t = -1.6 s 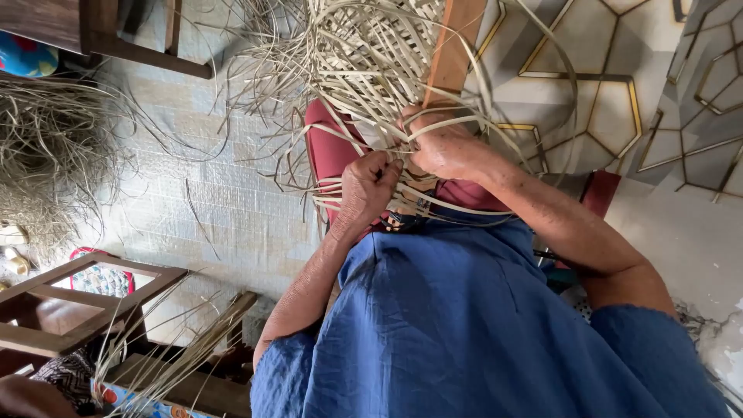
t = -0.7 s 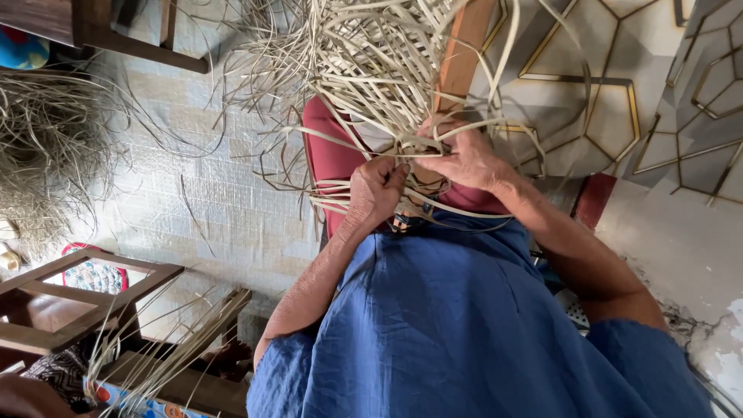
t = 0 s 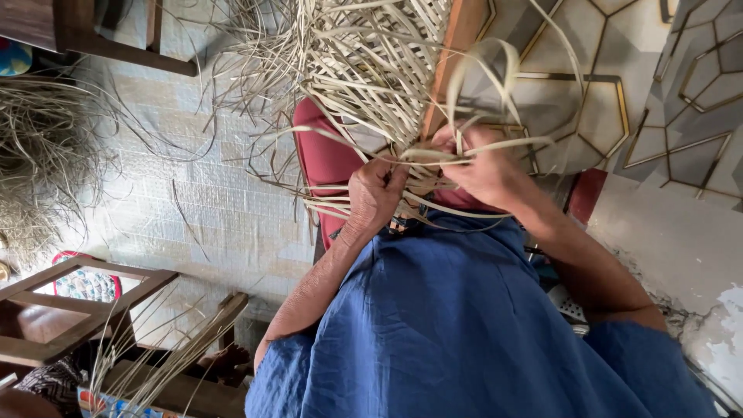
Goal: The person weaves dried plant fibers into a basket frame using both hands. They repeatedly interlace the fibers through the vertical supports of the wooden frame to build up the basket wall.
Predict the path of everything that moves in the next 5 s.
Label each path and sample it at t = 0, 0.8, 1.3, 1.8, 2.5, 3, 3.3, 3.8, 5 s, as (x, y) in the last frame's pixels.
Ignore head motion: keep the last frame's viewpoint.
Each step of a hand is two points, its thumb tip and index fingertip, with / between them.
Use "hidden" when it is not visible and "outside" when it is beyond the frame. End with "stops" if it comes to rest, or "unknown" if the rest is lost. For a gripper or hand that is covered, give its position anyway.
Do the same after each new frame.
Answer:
left hand: (404, 166)/(398, 179) (408, 171)/(403, 173) (401, 162)/(386, 177) (408, 163)/(391, 181) (406, 170)/(403, 163) (409, 164)/(399, 168) (409, 165)/(404, 160) (355, 90)/(358, 91) (251, 132)/(242, 128)
right hand: (429, 147)/(438, 149) (424, 162)/(427, 168) (423, 138)/(429, 133) (407, 145)/(430, 133) (509, 126)/(527, 117) (638, 228)/(619, 217) (414, 196)/(439, 168) (443, 187)/(444, 188) (480, 162)/(473, 155)

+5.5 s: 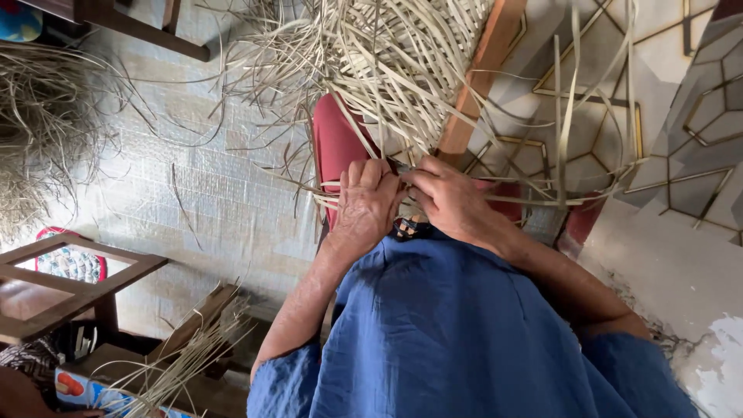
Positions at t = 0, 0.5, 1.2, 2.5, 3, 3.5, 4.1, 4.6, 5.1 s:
left hand: (408, 194)/(392, 192) (223, 217)/(206, 238) (328, 124)/(331, 112) (177, 187)/(168, 173) (210, 201)/(210, 194) (418, 180)/(412, 176) (404, 182)/(405, 184) (414, 173)/(408, 178) (442, 165)/(424, 154)
right hand: (409, 188)/(402, 177) (402, 191)/(406, 192) (442, 148)/(462, 129) (504, 132)/(512, 130) (490, 123)/(496, 112) (510, 101)/(524, 78) (425, 186)/(425, 172) (432, 186)/(425, 185) (436, 168)/(431, 163)

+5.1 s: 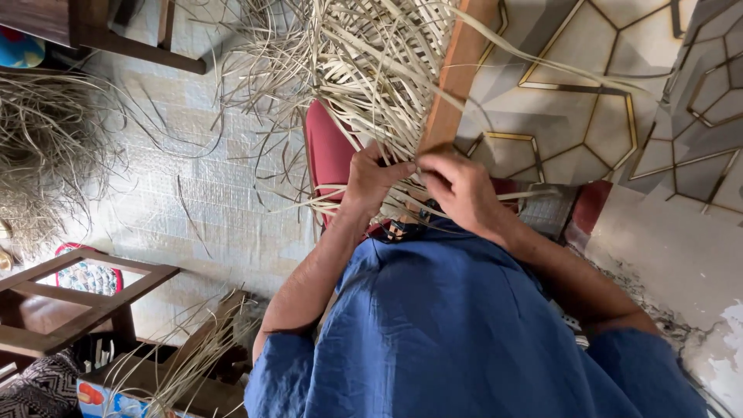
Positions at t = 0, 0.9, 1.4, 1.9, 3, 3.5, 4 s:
left hand: (426, 167)/(408, 156) (426, 178)/(400, 175) outside/(8, 304) (396, 171)/(376, 157) (399, 186)/(403, 186) (394, 187)/(402, 186) (410, 180)/(412, 186)
right hand: (420, 170)/(414, 166) (416, 174)/(413, 163) (418, 167)/(413, 171) (415, 165)/(413, 152) (427, 160)/(420, 149) (398, 160)/(400, 161) (415, 204)/(414, 201)

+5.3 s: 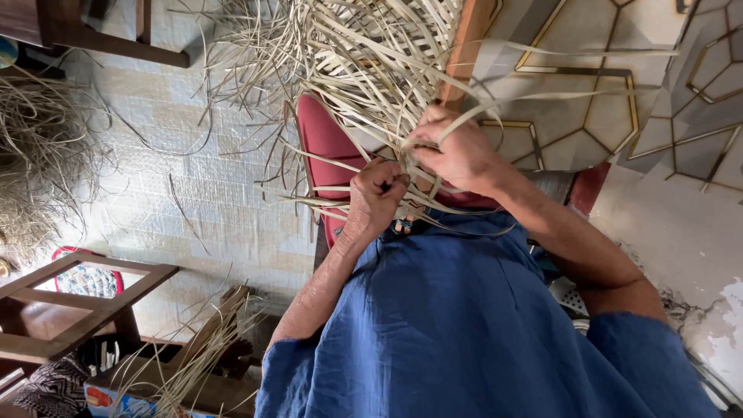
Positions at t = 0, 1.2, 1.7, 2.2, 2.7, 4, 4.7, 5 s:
left hand: (404, 180)/(399, 186) (412, 168)/(403, 182) (410, 170)/(398, 188) (413, 169)/(406, 178) (411, 171)/(394, 182) (414, 163)/(402, 175) (415, 165)/(398, 175) (410, 161)/(390, 175)
right hand: (413, 152)/(403, 140) (427, 189)/(443, 187) (428, 188)/(444, 187) (426, 168)/(430, 184) (415, 148)/(410, 142) (434, 168)/(437, 164) (430, 146)/(424, 146) (427, 140)/(421, 126)

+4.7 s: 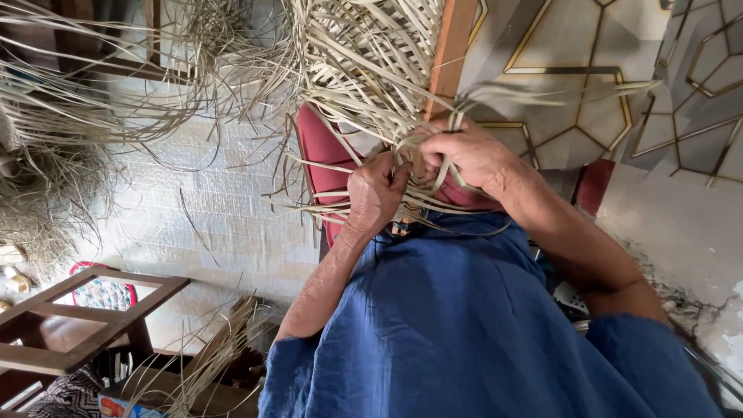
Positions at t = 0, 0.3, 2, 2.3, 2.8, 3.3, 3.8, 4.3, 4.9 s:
left hand: (408, 166)/(392, 176) (403, 163)/(384, 177) (403, 153)/(395, 167) (401, 154)/(401, 150) (279, 37)/(262, 39) (391, 175)/(390, 175) (386, 168)/(385, 174) (366, 124)/(387, 141) (414, 122)/(422, 123)
right hand: (421, 147)/(415, 147) (417, 141)/(411, 127) unknown

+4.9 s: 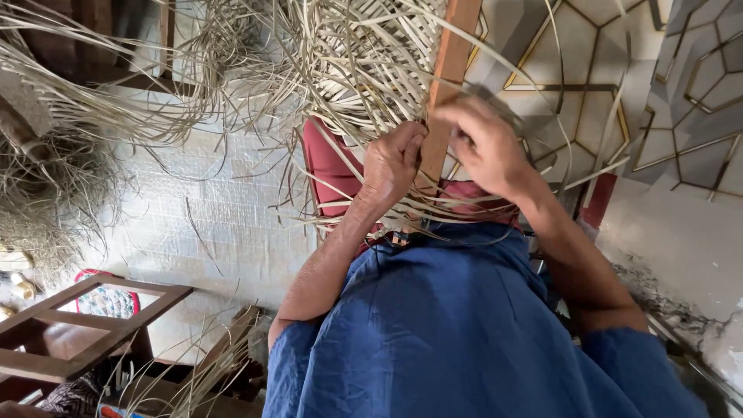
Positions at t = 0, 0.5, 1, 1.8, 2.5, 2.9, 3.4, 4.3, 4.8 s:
partly woven panel of dried plant strips: (374, 93) (373, 99) stops
left hand: (417, 137)/(425, 139) (416, 150)/(429, 145) (374, 179)/(378, 184) (384, 171)/(385, 173) (402, 181)/(403, 178) (393, 183)/(393, 176) (390, 168)/(391, 166) (393, 175)/(389, 183) (396, 170)/(394, 168)
right hand: (448, 148)/(435, 126) (433, 128)/(418, 113) (408, 162)/(399, 156) (407, 188)/(396, 180) (410, 182)/(400, 183) (415, 183)/(399, 176) (404, 178)/(398, 177) (402, 169)/(397, 167) (424, 168)/(412, 157)

